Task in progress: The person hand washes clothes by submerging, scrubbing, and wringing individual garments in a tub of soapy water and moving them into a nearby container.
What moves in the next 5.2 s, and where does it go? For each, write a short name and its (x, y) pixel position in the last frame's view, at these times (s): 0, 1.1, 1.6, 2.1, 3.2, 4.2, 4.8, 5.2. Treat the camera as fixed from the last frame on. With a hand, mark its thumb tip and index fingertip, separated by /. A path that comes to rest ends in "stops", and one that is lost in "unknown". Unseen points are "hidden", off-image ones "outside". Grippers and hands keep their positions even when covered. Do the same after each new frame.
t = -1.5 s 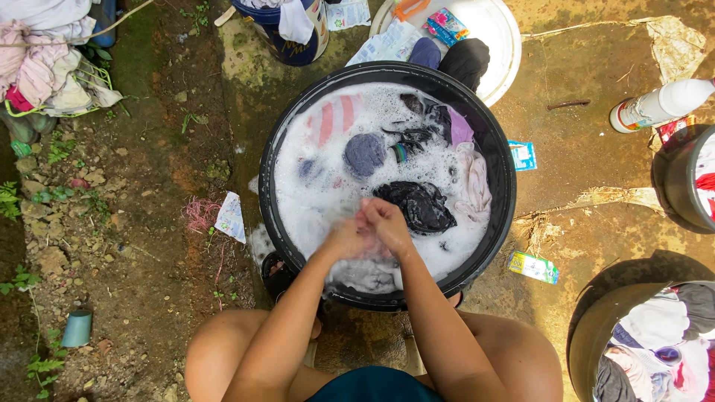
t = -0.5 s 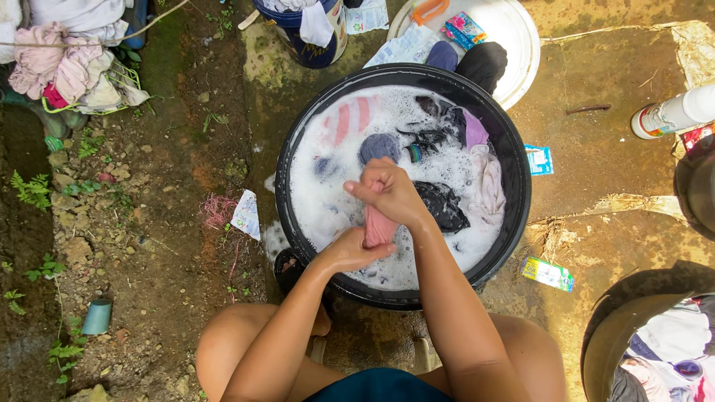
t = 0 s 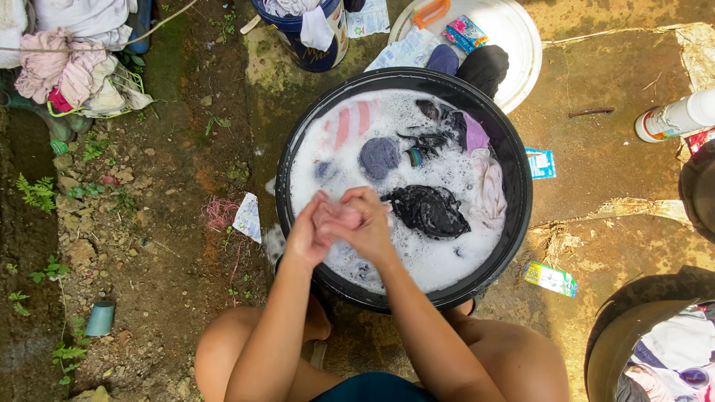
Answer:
small pink garment: (336, 217) hidden (339, 210) (365, 220) (341, 210) (360, 228) (387, 195) (368, 219)
left hand: (301, 193)/(327, 190) (374, 281)/(370, 281) (326, 182)/(345, 188) (375, 201)/(371, 217) (327, 181)/(340, 185) (367, 254)/(370, 225) (375, 220)/(365, 204) (376, 235)/(363, 203)
right hand: (322, 235)/(340, 223) (380, 256)/(385, 266) (367, 208)/(367, 205) (364, 210)/(369, 224) (368, 203)/(365, 209) (382, 233)/(387, 233) (410, 175)/(412, 182) (380, 185)/(370, 192)

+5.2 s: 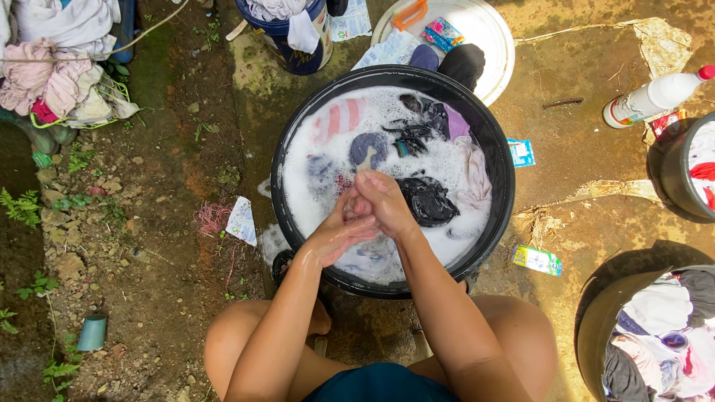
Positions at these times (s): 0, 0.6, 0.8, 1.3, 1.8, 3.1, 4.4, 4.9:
small pink garment: (360, 207) (382, 192) (406, 171) (482, 162) outside hidden hidden (653, 350)
black garment with teal waistband: (409, 138) (409, 138) (409, 138) (396, 151) (451, 137) (352, 221) (353, 204) (354, 207)
left hand: (369, 221)/(354, 193) (394, 199)/(382, 201) (404, 190)/(391, 178) (390, 167)/(381, 170) (407, 105)/(408, 106) (361, 220)/(355, 225) (342, 219)/(329, 218) (358, 238)/(349, 246)
right hand: (370, 172)/(361, 181) (392, 132)/(386, 160) (416, 133)/(417, 151) (483, 152)/(498, 145) outside (360, 198)/(358, 213) (378, 206)/(390, 207) (357, 224)/(364, 238)

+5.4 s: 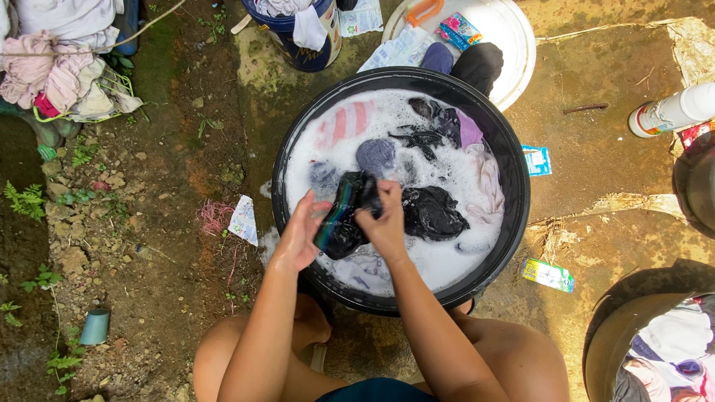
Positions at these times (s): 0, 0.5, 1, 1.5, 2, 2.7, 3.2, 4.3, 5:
black garment with teal waistband: (347, 214) (362, 208) (362, 224) (359, 210) (376, 231) (359, 215) (345, 212) (357, 223) (337, 210)
left hand: (320, 199)/(327, 195) (359, 200)/(372, 209) (371, 258)/(353, 260) (336, 191)/(356, 200) (372, 213)/(378, 220) (365, 244)/(355, 250) (313, 186)/(330, 191) (364, 236)/(351, 241) (320, 192)/(340, 195)
right hand: (355, 212)/(363, 201) (356, 203)/(363, 214) (383, 241)/(394, 247) (394, 198)/(383, 207) (376, 187)/(375, 198) (389, 242)/(390, 238) (387, 187)/(392, 209) (379, 229)/(387, 233) (347, 214)/(360, 234)

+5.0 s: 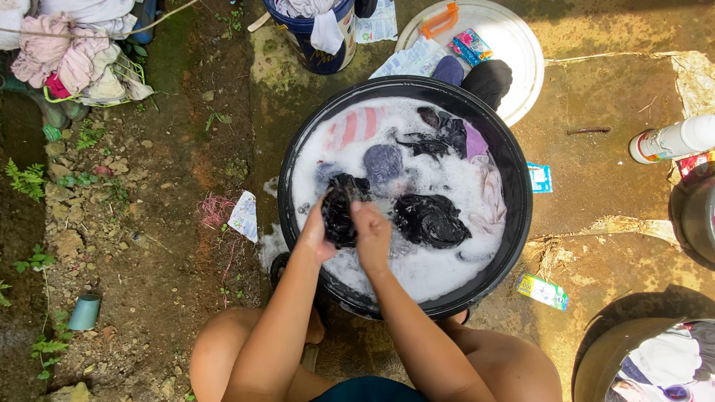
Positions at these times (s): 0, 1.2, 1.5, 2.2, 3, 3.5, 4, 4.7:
black garment with teal waistband: (343, 209) (374, 235) (339, 208) (385, 226) (426, 195) (663, 297) outside hidden
white garment with blue anchor print: hidden hidden hidden hidden hidden (400, 288) (400, 288) (371, 248)
left hand: (328, 189)/(347, 194) (370, 232)/(356, 234) (321, 178)/(332, 181) (376, 210)/(377, 200) (432, 211)/(421, 197) (502, 230)/(503, 201) (444, 233)/(433, 228) (381, 207)/(378, 216)
right hand: (353, 213)/(364, 235) (379, 248)/(374, 227) (376, 224)/(370, 208) (374, 193)/(383, 193) (445, 143)/(431, 168) (666, 300)/(671, 304) (643, 323)/(642, 320) (372, 264)/(377, 233)

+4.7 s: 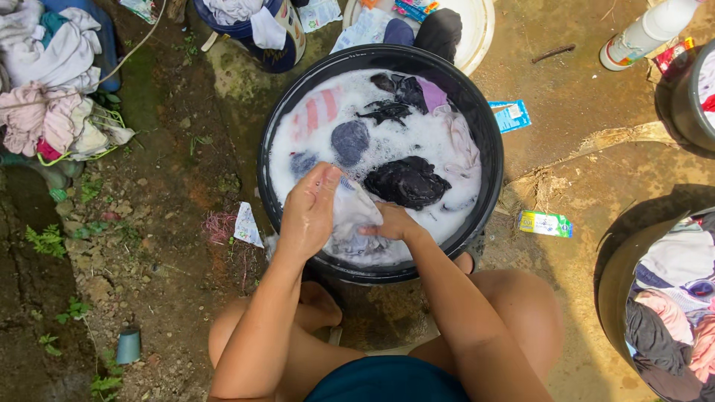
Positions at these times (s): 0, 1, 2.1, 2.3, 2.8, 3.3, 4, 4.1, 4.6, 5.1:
white garment with blue anchor print: (352, 218) (373, 228) (352, 209) (357, 210) (371, 224) (350, 198) (375, 210) (363, 193) (340, 179) (340, 186)
left hand: (335, 173)/(340, 184) (365, 253)/(365, 223) (315, 204)/(311, 195) (339, 217)/(343, 182) (370, 251)/(367, 245) (367, 194)/(371, 198) (370, 201)/(378, 209) (367, 190)/(378, 196) (319, 179)/(338, 183) (316, 181)/(347, 184)
right hand: (366, 236)/(366, 206) (386, 239)/(396, 227) (380, 178)/(384, 182) (367, 200)/(371, 193) (385, 224)/(389, 224) (346, 170)/(351, 164) (371, 174)/(370, 179) (363, 183)/(365, 191) (351, 179)/(355, 164) (302, 229)/(315, 220)

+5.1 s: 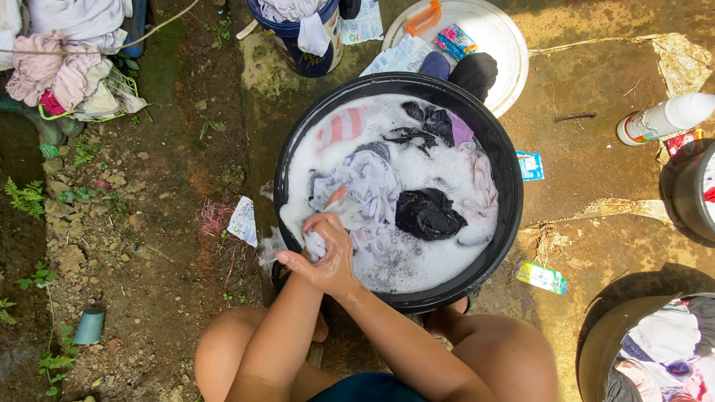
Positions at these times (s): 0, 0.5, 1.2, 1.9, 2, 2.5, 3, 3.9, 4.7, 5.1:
white garment with blue anchor print: (360, 201) (366, 203) (335, 196) (364, 216) (373, 203) (380, 201) (382, 197) (379, 215) (375, 182) (363, 202)
left hand: (334, 191)/(361, 199) (349, 185)/(375, 197) (234, 156)/(315, 151) (351, 191)/(367, 197) (325, 176)/(350, 177) (368, 244)/(355, 239) (369, 208)/(370, 192) (373, 210)/(387, 213) (227, 165)/(380, 164) (345, 202)/(374, 193)
right hand: (314, 237)/(329, 230) (393, 179)/(393, 191) (352, 221)/(363, 215) (391, 191)/(394, 208) (458, 158)/(452, 179) (376, 264)/(381, 273) (385, 232)/(380, 206) (383, 205)/(388, 201) (390, 218)/(412, 194) (329, 232)/(345, 223)

